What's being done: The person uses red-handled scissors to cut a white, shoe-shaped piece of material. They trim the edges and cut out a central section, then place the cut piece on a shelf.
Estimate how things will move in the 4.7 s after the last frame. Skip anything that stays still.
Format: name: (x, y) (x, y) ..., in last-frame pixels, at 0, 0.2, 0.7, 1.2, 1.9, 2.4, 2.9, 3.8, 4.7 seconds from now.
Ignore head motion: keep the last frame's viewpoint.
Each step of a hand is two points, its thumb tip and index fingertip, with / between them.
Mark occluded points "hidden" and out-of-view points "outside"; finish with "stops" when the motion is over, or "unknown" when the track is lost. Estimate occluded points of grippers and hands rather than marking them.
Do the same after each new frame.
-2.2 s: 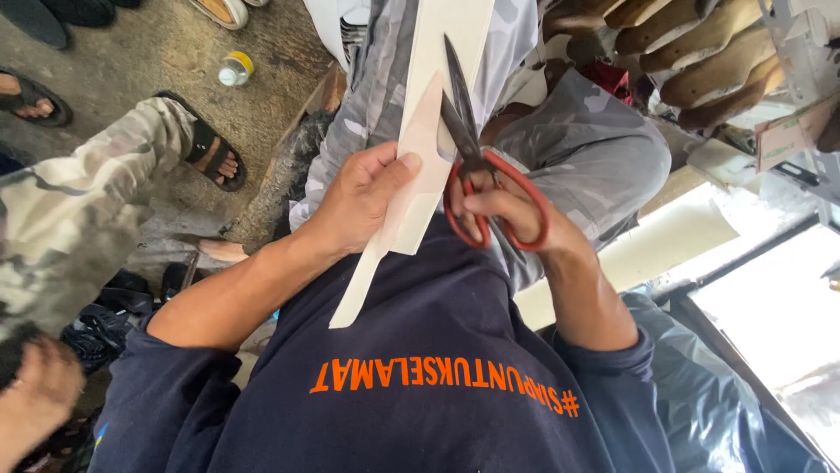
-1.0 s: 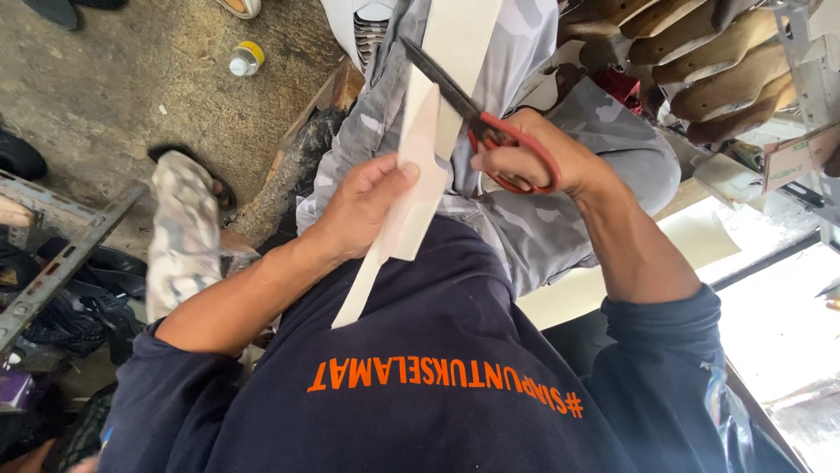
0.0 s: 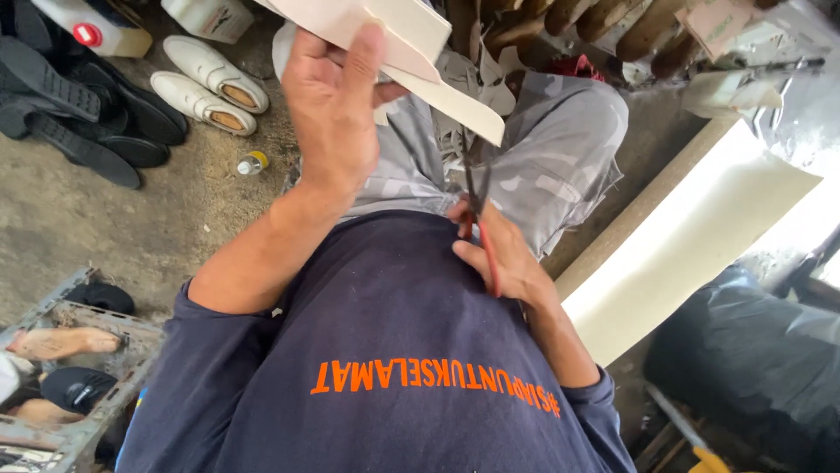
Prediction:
red-handled scissors: (476, 210) (484, 209) (496, 225) (493, 230) (493, 234) (490, 237) (494, 234) (503, 191) (517, 246)
pink pattern template: (381, 26) (414, 49) (450, 78) (468, 108) (475, 117) (471, 127) (474, 138) (484, 169) (509, 150)
white shoe-shaped cut piece: (394, 42) (441, 74) (465, 99) (477, 127) (479, 135) (472, 139) (475, 150) (478, 176) (505, 162)
left hand: (375, 35)/(370, 17) (450, 90)/(443, 67) (473, 123)/(469, 95) (489, 153)/(483, 131) (488, 166)/(485, 126) (477, 161)/(471, 123) (484, 175)/(480, 138) (503, 187)/(491, 170) (526, 166)/(516, 158)
right hand: (458, 241)/(453, 220) (462, 241)/(456, 216) (473, 260)/(466, 253) (468, 258)/(466, 242) (472, 263)/(488, 273) (471, 264)/(490, 271) (474, 256)/(498, 266) (470, 258)/(472, 256) (513, 236)/(497, 214)

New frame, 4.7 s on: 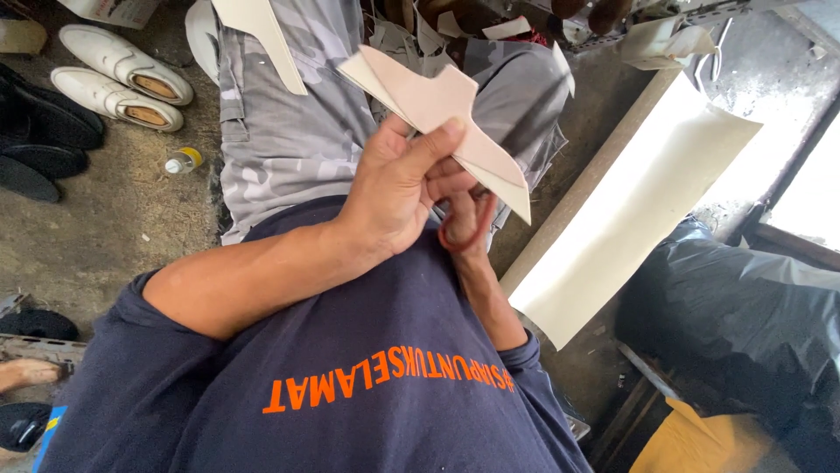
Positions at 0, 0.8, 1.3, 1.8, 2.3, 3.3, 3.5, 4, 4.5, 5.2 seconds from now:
red-handled scissors: (469, 217) (550, 115) (508, 161) (511, 148) (502, 160) (497, 196) (496, 197) (494, 196) (445, 207) (435, 200)
pink pattern template: (442, 112) (454, 166) (416, 92) (437, 187) (429, 182) (423, 190) (422, 191) (422, 190) (394, 60) (402, 61)
white shoe-shaped cut piece: (440, 125) (457, 166) (418, 98) (442, 175) (434, 172) (429, 178) (428, 179) (428, 179) (402, 73) (409, 73)
left hand: (461, 126)/(452, 121) (435, 203)/(450, 185) (424, 124)/(420, 101) (427, 234)/(442, 203) (425, 212)/(425, 200) (427, 216)/(428, 198) (428, 218)/(429, 201) (424, 210)/(428, 191) (396, 61)/(382, 48) (409, 58)/(400, 26)
right hand: (463, 206)/(447, 186) (484, 130)/(489, 129) (450, 172)/(459, 136) (451, 166)/(458, 160) (441, 169)/(452, 156) (439, 205)/(449, 199) (441, 208)/(449, 204) (446, 207)/(448, 202) (419, 240)/(414, 224) (409, 232)/(409, 219)

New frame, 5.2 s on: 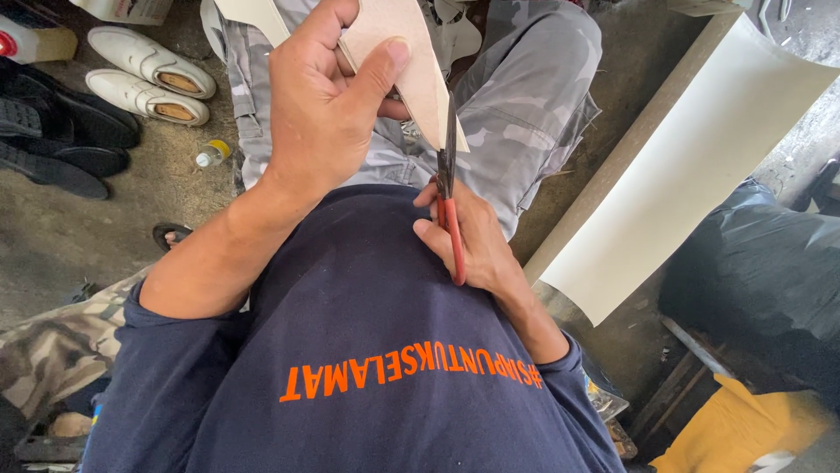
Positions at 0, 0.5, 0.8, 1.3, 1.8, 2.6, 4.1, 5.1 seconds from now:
red-handled scissors: (448, 188) (457, 184) (452, 188) (453, 182) (459, 177) (463, 177) (557, 154) (577, 139)
pink pattern template: (396, 46) (410, 62) (403, 65) (409, 81) (426, 142) (431, 151) (485, 163) (512, 163)
white shoe-shaped cut piece: (404, 59) (416, 68) (409, 69) (414, 82) (433, 130) (437, 140) (479, 169) (446, 187)
left hand: (402, 43)/(392, 6) (419, 73)/(403, 70) (415, 80)/(398, 86) (416, 101)/(400, 90) (430, 167)/(435, 126) (434, 184)/(436, 156) (457, 165)/(471, 163) (430, 138)/(452, 158)
right hand: (421, 224)/(421, 210) (424, 210)/(426, 209) (425, 213)/(446, 231) (427, 203)/(457, 222) (427, 203)/(421, 207) (430, 200)/(452, 214) (492, 157)/(499, 150) (520, 150)/(518, 149)

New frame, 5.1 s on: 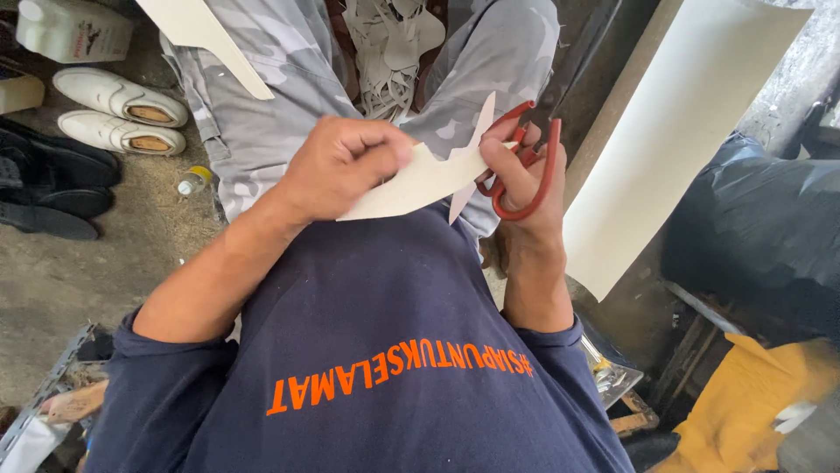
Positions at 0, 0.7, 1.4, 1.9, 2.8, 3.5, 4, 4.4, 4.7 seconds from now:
red-handled scissors: (541, 118) (436, 167) (443, 176) (444, 179) (444, 138) (474, 148) (487, 102) (575, 82) (559, 114)
white shoe-shaped cut piece: (417, 184) (285, 62) (310, 59) (319, 61) (376, 83) (420, 127) (416, 38) hidden hidden
left hand: (393, 138)/(419, 154) (376, 83)/(378, 63) (397, 98)/(397, 79) (392, 108)/(387, 88) (383, 111)/(380, 59) (419, 158)/(428, 150) (396, 63)/(391, 46) outside outside
right hand: (486, 137)/(485, 136) (412, 201)/(404, 182) (416, 210)/(433, 215) (432, 207)/(454, 217) (436, 164)/(438, 189) (451, 157)/(443, 174) (444, 119)/(441, 140) (529, 89)/(517, 112) (521, 117)/(526, 120)

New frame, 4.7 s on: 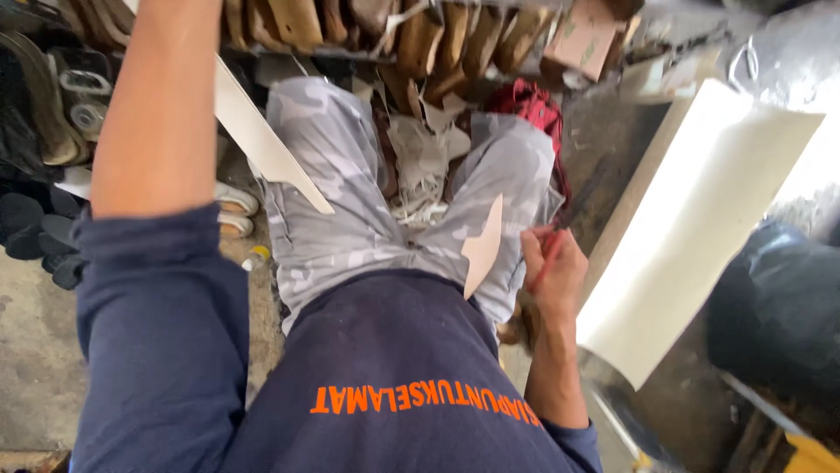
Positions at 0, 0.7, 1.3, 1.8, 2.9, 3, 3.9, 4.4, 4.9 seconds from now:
red-handled scissors: (558, 234) (492, 245) (515, 243) (384, 180) (340, 191) (340, 190) (314, 195) (269, 162) (327, 209)
pink pattern template: (483, 247) (483, 247) (483, 247) (325, 209) (301, 219) (300, 220) (274, 238) (258, 236) (278, 235)
long white material strip: (260, 134) (189, 152) (180, 200) (248, 202) (250, 207) (250, 208) (221, 209) (207, 203) (239, 209)
left hand: (225, 30)/(200, 20) (245, 146)/(248, 128) (238, 177)/(257, 130) (316, 216)/(314, 197) (300, 232)/(312, 207) (307, 230)/(313, 208) (280, 238)/(283, 232) (278, 241)/(285, 238) (281, 239)/(288, 241)
right hand: (525, 235)/(530, 237) (486, 260)/(501, 264) (496, 256)/(506, 264) (353, 214)/(357, 203) (323, 221)/(329, 212) (322, 221)/(329, 212) (296, 232)/(308, 222) (244, 200)/(260, 190) (307, 263)/(314, 244)

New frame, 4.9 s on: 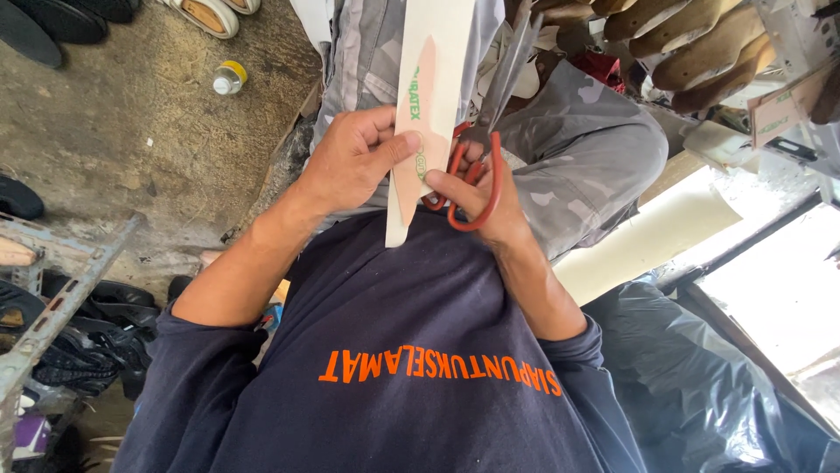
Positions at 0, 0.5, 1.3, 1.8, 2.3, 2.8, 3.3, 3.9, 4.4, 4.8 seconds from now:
red-handled scissors: (482, 131) (484, 135) (482, 129) (482, 127) (480, 129) (467, 165) (465, 158) (471, 153) stops
pink pattern template: (419, 134) (418, 136) (414, 131) (416, 131) (413, 126) (394, 121) (397, 120) (398, 119) (417, 123) (428, 128)
long white material strip: (429, 89) (431, 91) (424, 89) (428, 90) (424, 84) (404, 77) (406, 73) (409, 70) (427, 70) (436, 74)
left hand: (417, 139)/(418, 144) (416, 145)/(415, 144) (414, 151)/(417, 139) (413, 149)/(414, 141) (412, 141)/(414, 137) (395, 135)/(394, 139) (385, 135)/(386, 137) (398, 129)/(403, 138) (413, 130)/(415, 140) (429, 133)/(433, 140)
right hand: (426, 180)/(433, 157) (427, 179)/(438, 165) (428, 162)/(436, 159) (427, 159)/(435, 155) (434, 169)/(434, 169) (463, 215)/(461, 201) (477, 205)/(476, 187) (488, 193)/(504, 179) (479, 192)/(484, 182) (469, 195)/(475, 193)

